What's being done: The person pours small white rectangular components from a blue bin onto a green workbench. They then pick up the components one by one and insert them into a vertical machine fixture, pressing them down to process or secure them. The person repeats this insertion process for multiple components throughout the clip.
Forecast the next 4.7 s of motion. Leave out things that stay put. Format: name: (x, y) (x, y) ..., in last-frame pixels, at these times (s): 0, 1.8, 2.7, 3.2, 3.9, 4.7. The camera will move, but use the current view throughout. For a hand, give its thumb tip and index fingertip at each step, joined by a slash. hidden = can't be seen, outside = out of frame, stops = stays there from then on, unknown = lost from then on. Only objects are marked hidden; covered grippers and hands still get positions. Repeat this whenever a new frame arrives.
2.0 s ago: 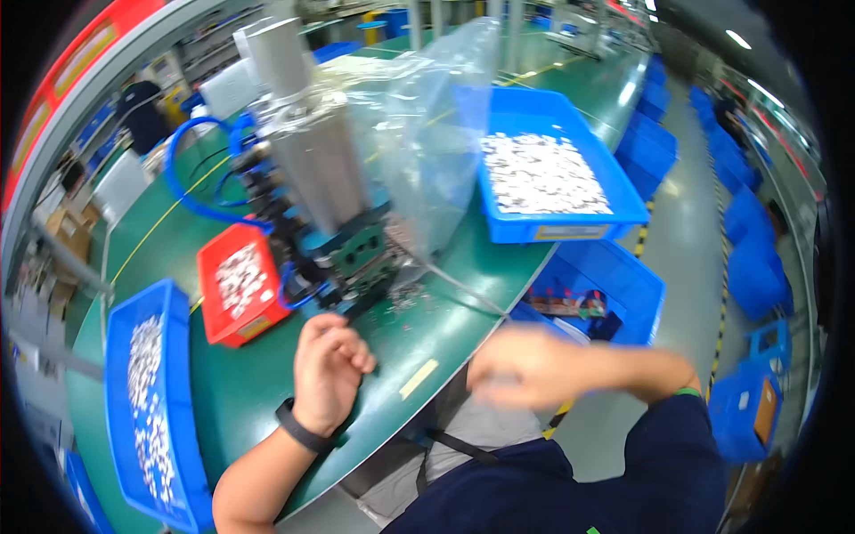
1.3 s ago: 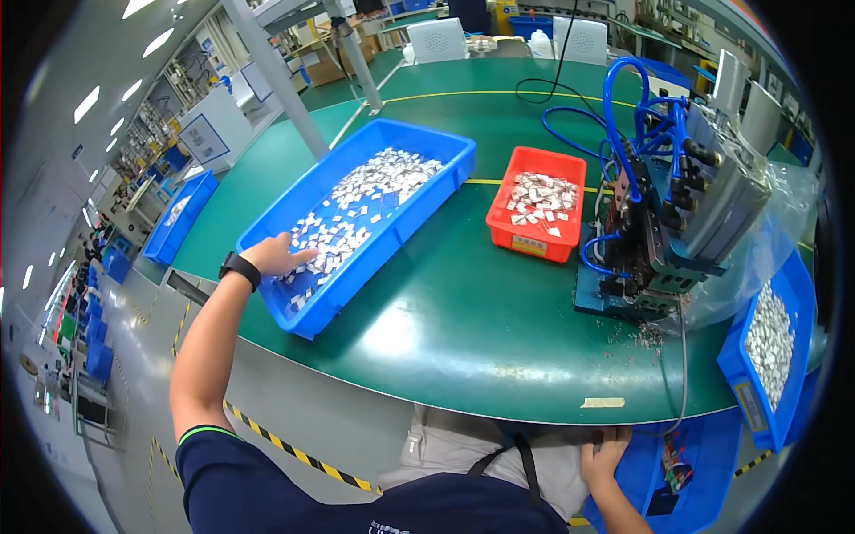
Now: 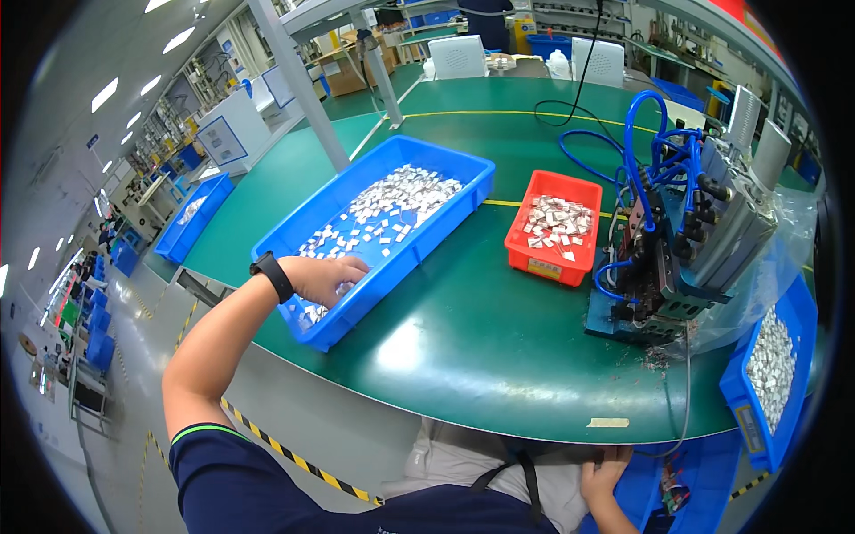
bunch of white wired components: (341, 287) (317, 247) (544, 346) (528, 342) stops
handful of white wired components: hidden hidden hidden hidden (320, 248) (306, 285)
left hand: (345, 311)/(370, 287) (323, 257)/(323, 255) (537, 359)/(552, 330) (313, 245)/(303, 234) (343, 250)/(336, 235) (317, 279)/(308, 274)

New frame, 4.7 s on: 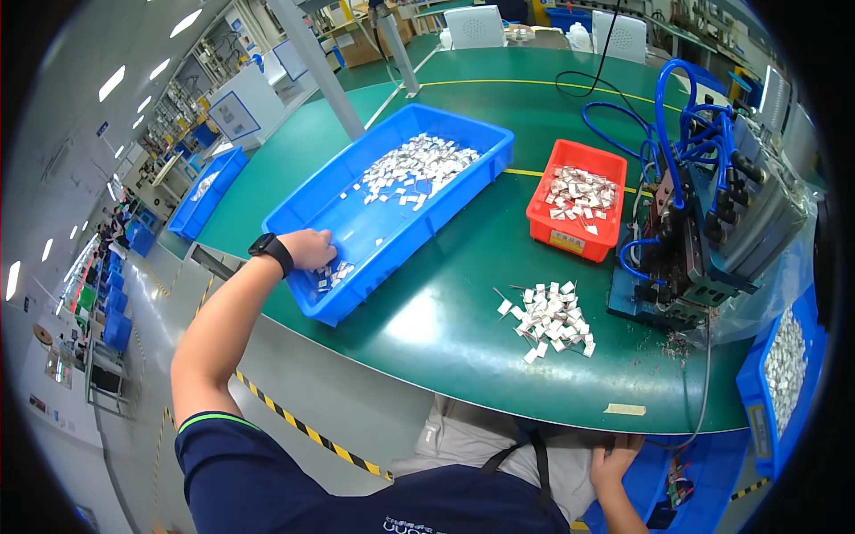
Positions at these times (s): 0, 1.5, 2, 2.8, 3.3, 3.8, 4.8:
large blue plastic bin: (390, 204) (386, 207) (383, 209) (401, 186) stops
handful of white wired components: (321, 258) (332, 295) (336, 299) (379, 249) (362, 214) (520, 273) (516, 266)
left hand: (332, 252)/(322, 246) (365, 320)/(354, 294) (371, 310)/(351, 300) (410, 253)/(381, 261) (389, 200)/(373, 210) (549, 260)/(519, 265) (540, 238)/(524, 256)

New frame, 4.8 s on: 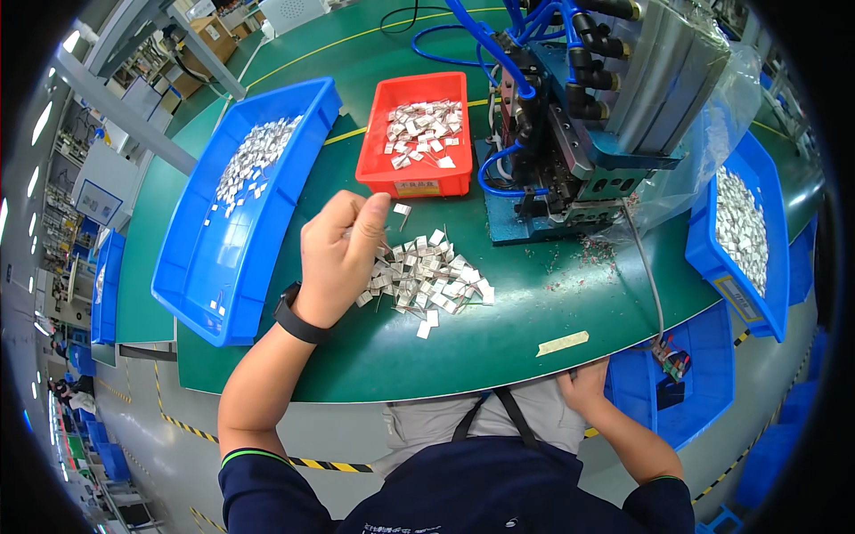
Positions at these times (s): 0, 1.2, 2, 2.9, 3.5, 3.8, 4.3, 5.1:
handful of white wired components: (366, 243) (455, 309) (518, 329) (522, 327) (513, 325) stops
small white wired component: hidden hidden (537, 317) (566, 317) (555, 290) (601, 256) (596, 222) (571, 273)
left hand: (378, 201)/(372, 227) (478, 254)/(482, 271) (540, 274)/(541, 293) (555, 309)/(561, 311) (544, 294)/(552, 297) (542, 292)/(548, 300) (544, 292)/(548, 301) (543, 291)/(551, 294)
right hand: (559, 369)/(568, 343) (562, 367)/(569, 345) (556, 322)/(560, 316) (576, 298)/(578, 302) (569, 297)/(559, 303) (607, 253)/(604, 274) (602, 219)/(600, 235) (581, 273)/(584, 287)

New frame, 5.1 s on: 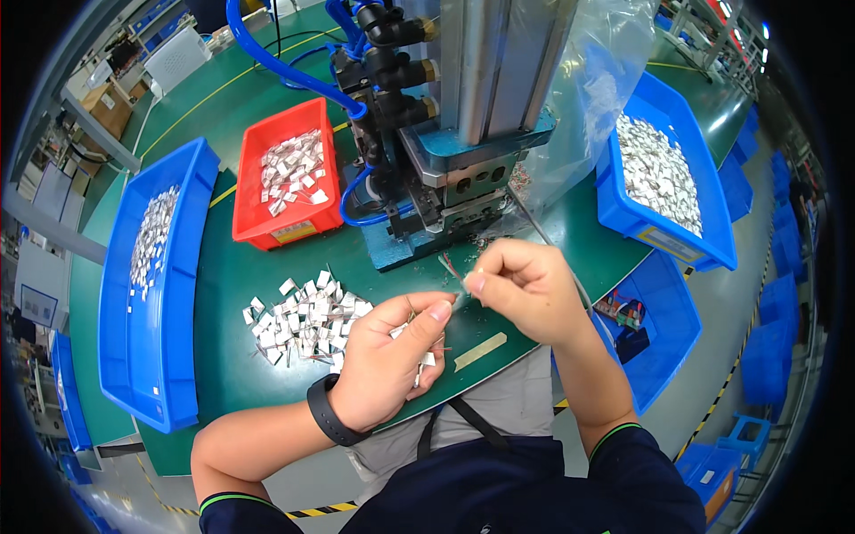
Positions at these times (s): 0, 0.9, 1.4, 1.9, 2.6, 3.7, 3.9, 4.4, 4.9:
small white wired component: (464, 282) (479, 231) (478, 219) (471, 246) (448, 300) hidden hidden hidden hidden
small white wired component: hidden hidden hidden hidden hidden (441, 308) (450, 296) (450, 307) (470, 230)
right hand: (474, 280)/(482, 291) (486, 224)/(488, 246) (484, 214)/(486, 239) (478, 241)/(482, 259) (456, 304)/(468, 310) (443, 290)/(441, 299) (454, 276)/(454, 286) (457, 301)/(459, 311) (479, 223)/(480, 243)

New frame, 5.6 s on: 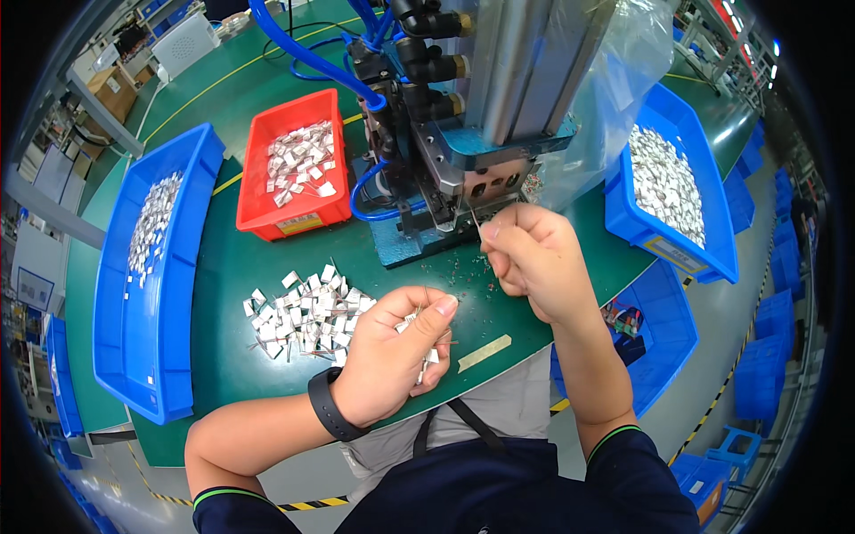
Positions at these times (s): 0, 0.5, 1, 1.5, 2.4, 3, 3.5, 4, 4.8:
small white wired component: (482, 232) (456, 296) hidden hidden hidden hidden hidden hidden hidden
small white wired component: hidden hidden (438, 301) (453, 302) (476, 229) (475, 225) (451, 290) (460, 299) (463, 301)
left hand: (445, 304)/(451, 309) (441, 303)/(449, 298) (455, 311)/(442, 281) (449, 312)/(461, 308) (442, 303)/(446, 300) (443, 302)/(446, 301) (440, 301)/(445, 298) (446, 308)/(452, 310) (449, 311)/(453, 312)
right hand: (489, 230)/(489, 246) (462, 298)/(472, 310) (460, 278)/(457, 292) (464, 274)/(465, 281) (493, 224)/(487, 240) (492, 220)/(488, 236) (463, 290)/(461, 296) (466, 281)/(458, 283) (469, 277)/(466, 276)

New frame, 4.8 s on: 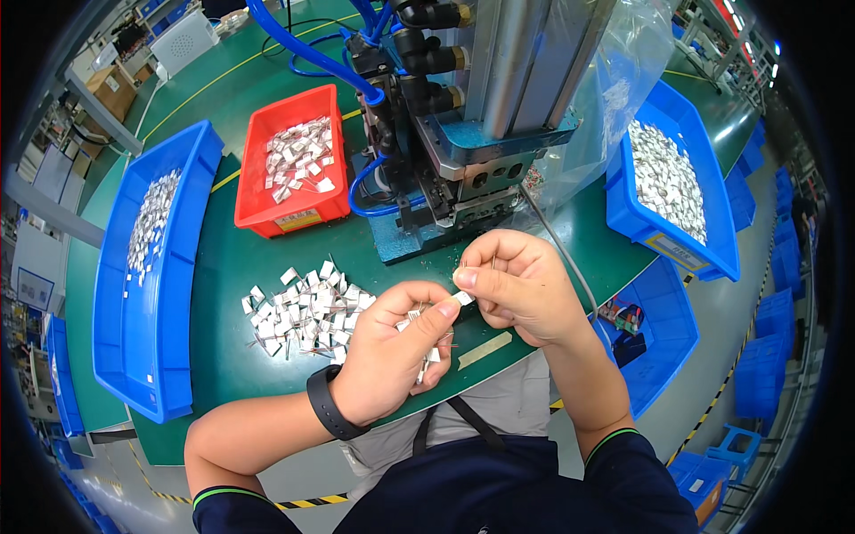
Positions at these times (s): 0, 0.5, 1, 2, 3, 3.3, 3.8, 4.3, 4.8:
small white wired component: (462, 298) (457, 289) (474, 248) (467, 234) (450, 284) (451, 286) hidden hidden hidden
small white wired component: hidden hidden hidden hidden hidden hidden (440, 327) (454, 306) (448, 293)
left hand: (448, 308)/(452, 308) (443, 302)/(449, 304) (443, 303)/(449, 301) (445, 303)/(449, 304) (440, 300)/(445, 298) (441, 301)/(446, 299) (426, 286)/(438, 297) (435, 296)/(448, 307) (430, 294)/(437, 292)
right hand: (467, 273)/(465, 272) (467, 291)/(466, 297) (490, 239)/(488, 253) (481, 222)/(485, 238) (466, 275)/(459, 280) (465, 278)/(460, 282) (456, 319)/(458, 315) (466, 288)/(468, 292) (460, 293)/(451, 299)

